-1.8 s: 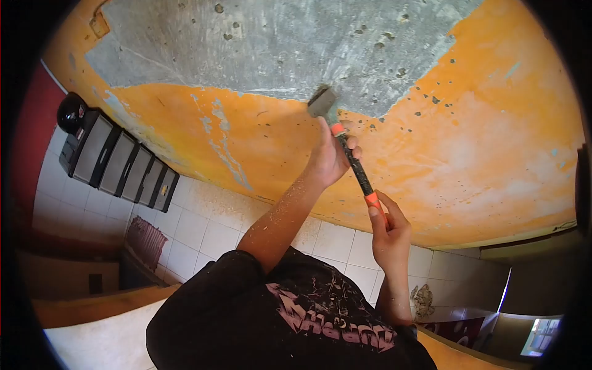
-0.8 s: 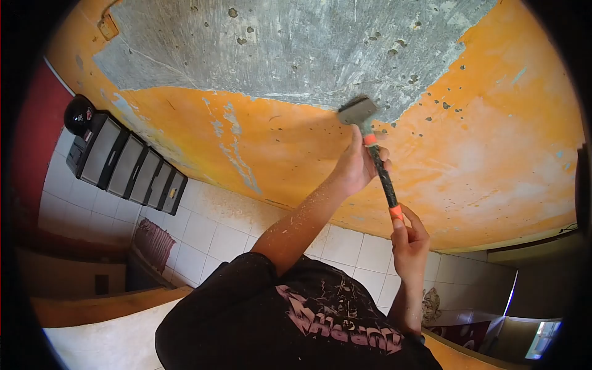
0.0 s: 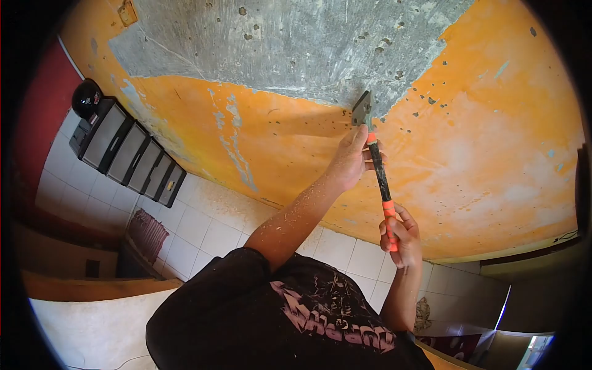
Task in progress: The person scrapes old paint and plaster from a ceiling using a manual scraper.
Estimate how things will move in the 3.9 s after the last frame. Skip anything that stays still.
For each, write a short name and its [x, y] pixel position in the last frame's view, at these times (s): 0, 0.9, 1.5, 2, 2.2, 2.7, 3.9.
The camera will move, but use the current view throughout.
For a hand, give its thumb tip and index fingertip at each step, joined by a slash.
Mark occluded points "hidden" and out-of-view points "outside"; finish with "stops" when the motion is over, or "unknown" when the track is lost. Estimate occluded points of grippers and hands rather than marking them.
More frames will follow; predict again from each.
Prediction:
paint scraper with black and orange handle: [378, 166] [378, 156] [353, 146] [348, 144] [350, 146] [334, 143] [358, 171]
left hand: [361, 125]/[375, 132] [353, 120]/[368, 123] [328, 113]/[347, 112] [323, 114]/[343, 112] [325, 114]/[345, 113] [311, 112]/[333, 110] [366, 135]/[374, 143]
right hand: [395, 216]/[389, 203] [397, 208]/[396, 195] [376, 197]/[376, 185] [370, 195]/[372, 182] [372, 198]/[374, 186] [357, 195]/[360, 183] [354, 207]/[339, 201]

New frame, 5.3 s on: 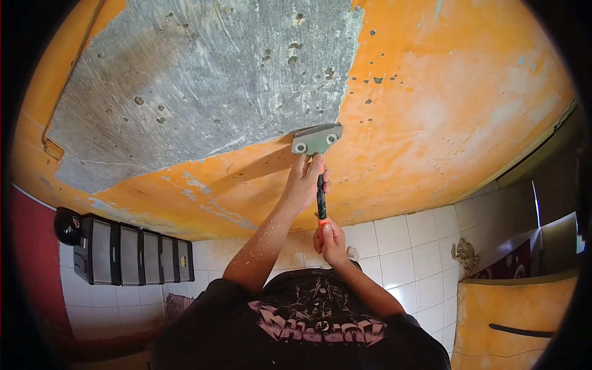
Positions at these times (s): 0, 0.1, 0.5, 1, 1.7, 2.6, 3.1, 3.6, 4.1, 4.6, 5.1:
paint scraper with black and orange handle: [320, 181] [320, 182] [324, 180] [327, 178] [330, 175] [333, 171] [330, 177] [333, 171] [328, 178] [340, 163] [332, 175]
left hand: [320, 157]/[325, 159] [321, 154]/[326, 157] [324, 153]/[327, 159] [326, 148]/[333, 148] [328, 143]/[336, 148] [331, 137]/[340, 141] [327, 146]/[335, 150] [331, 136]/[335, 149] [326, 143]/[329, 152] [338, 130]/[343, 138] [332, 142]/[336, 150]
right hand: [325, 225]/[316, 216] [326, 223]/[316, 214] [329, 224]/[316, 215] [334, 221]/[321, 213] [337, 223]/[324, 215] [341, 217]/[327, 209] [342, 219]/[329, 211] [343, 217]/[330, 209] [341, 219]/[328, 210] [348, 212]/[333, 203] [345, 220]/[332, 211]

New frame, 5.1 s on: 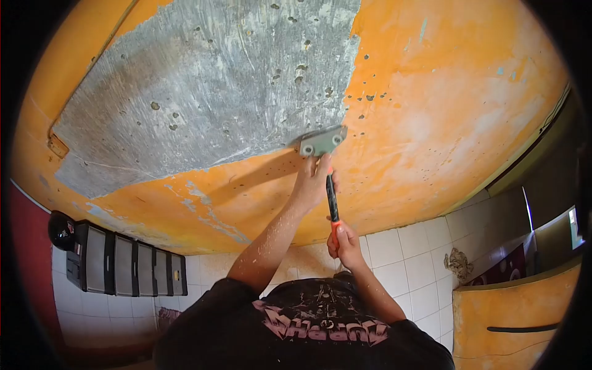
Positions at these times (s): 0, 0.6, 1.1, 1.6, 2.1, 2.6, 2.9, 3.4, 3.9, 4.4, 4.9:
paint scraper with black and orange handle: [329, 183] [339, 168] [335, 171] [333, 176] [340, 159] [338, 165] [344, 158] [337, 173] [344, 157] [348, 147] [341, 160]
left hand: [330, 153]/[333, 160] [336, 135]/[337, 153] [332, 136]/[334, 156] [329, 140]/[339, 146] [337, 127]/[336, 145] [336, 124]/[338, 145] [342, 116]/[346, 130] [338, 132]/[337, 152] [342, 110]/[341, 133] [346, 101]/[345, 127] [339, 118]/[345, 137]
right hand: [342, 225]/[329, 218] [348, 215]/[335, 209] [345, 220]/[331, 213] [346, 219]/[331, 213] [350, 209]/[334, 202] [348, 217]/[331, 210] [353, 210]/[335, 202] [347, 221]/[331, 214] [354, 209]/[335, 202] [357, 201]/[338, 193] [353, 210]/[337, 202]

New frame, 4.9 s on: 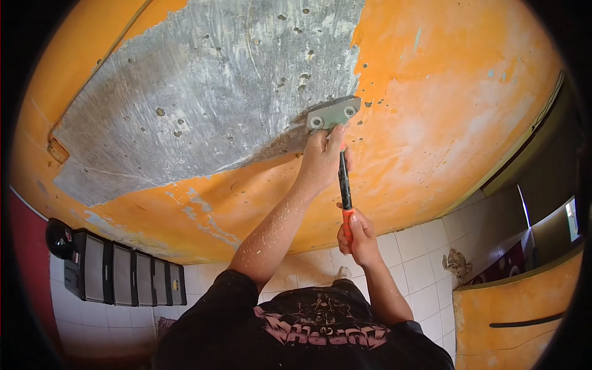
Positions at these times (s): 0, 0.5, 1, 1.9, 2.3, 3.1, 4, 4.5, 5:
paint scraper with black and orange handle: [342, 165] [348, 156] [355, 145] [363, 141] [365, 137] [354, 175] [355, 167] stops
left hand: [341, 124]/[346, 142] [347, 112]/[355, 124] [352, 103]/[361, 115] [357, 97]/[366, 112] [362, 86]/[369, 99] [337, 136]/[356, 144] [325, 131]/[352, 128] [329, 126]/[358, 132] [326, 130]/[355, 136]
right hand: [355, 212]/[339, 205] [358, 206]/[340, 199] [365, 199]/[346, 193] [376, 197]/[356, 192] [382, 190]/[360, 187] [370, 232]/[362, 211] [373, 228]/[379, 200] [369, 221]/[371, 200] [371, 222]/[372, 200]

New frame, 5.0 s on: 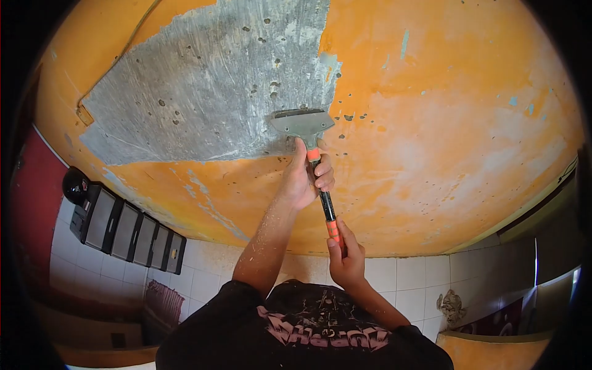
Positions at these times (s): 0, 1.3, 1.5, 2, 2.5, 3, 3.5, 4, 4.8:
paint scraper with black and orange handle: [320, 178] [321, 164] [317, 173] [326, 149] [322, 158] [327, 161] [330, 145] [334, 153] [331, 155]
left hand: [295, 138]/[324, 149] [294, 118]/[330, 127] [292, 129]/[327, 137] [296, 105]/[334, 113] [294, 109]/[330, 123] [301, 112]/[339, 121] [301, 95]/[339, 102] [302, 108]/[340, 112] [300, 104]/[338, 110]
right hand: [331, 242]/[339, 220] [327, 237]/[336, 213] [327, 239]/[335, 216] [334, 230]/[344, 205] [332, 233]/[341, 207] [336, 235]/[345, 210] [340, 220]/[347, 195] [350, 221]/[357, 197] [342, 224]/[348, 201]

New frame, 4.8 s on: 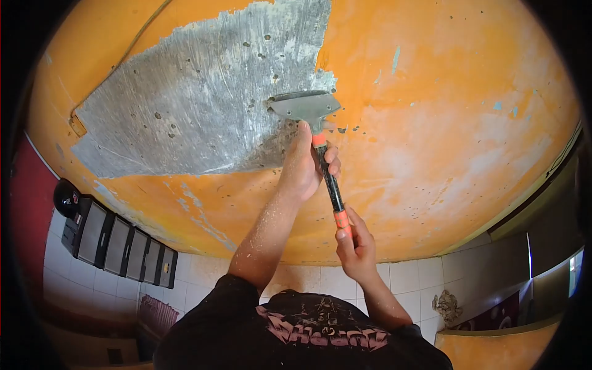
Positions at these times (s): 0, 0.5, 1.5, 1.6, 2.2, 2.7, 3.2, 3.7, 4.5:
paint scraper with black and orange handle: [327, 166] [326, 151] [323, 170] [323, 171] [328, 140] [329, 143] [318, 131] [315, 200] [307, 157]
left hand: [298, 119]/[333, 123] [296, 102]/[333, 110] [298, 126]/[331, 133] [299, 125]/[330, 135] [298, 90]/[336, 100] [299, 94]/[336, 106] [286, 80]/[325, 91] [297, 163]/[316, 177] [288, 107]/[317, 115]
right hand: [339, 232]/[343, 210] [340, 224]/[345, 199] [333, 235]/[339, 212] [333, 235]/[339, 213] [340, 215]/[344, 190] [339, 218]/[345, 192] [334, 210]/[338, 184] [323, 252]/[330, 232] [313, 222]/[326, 203]

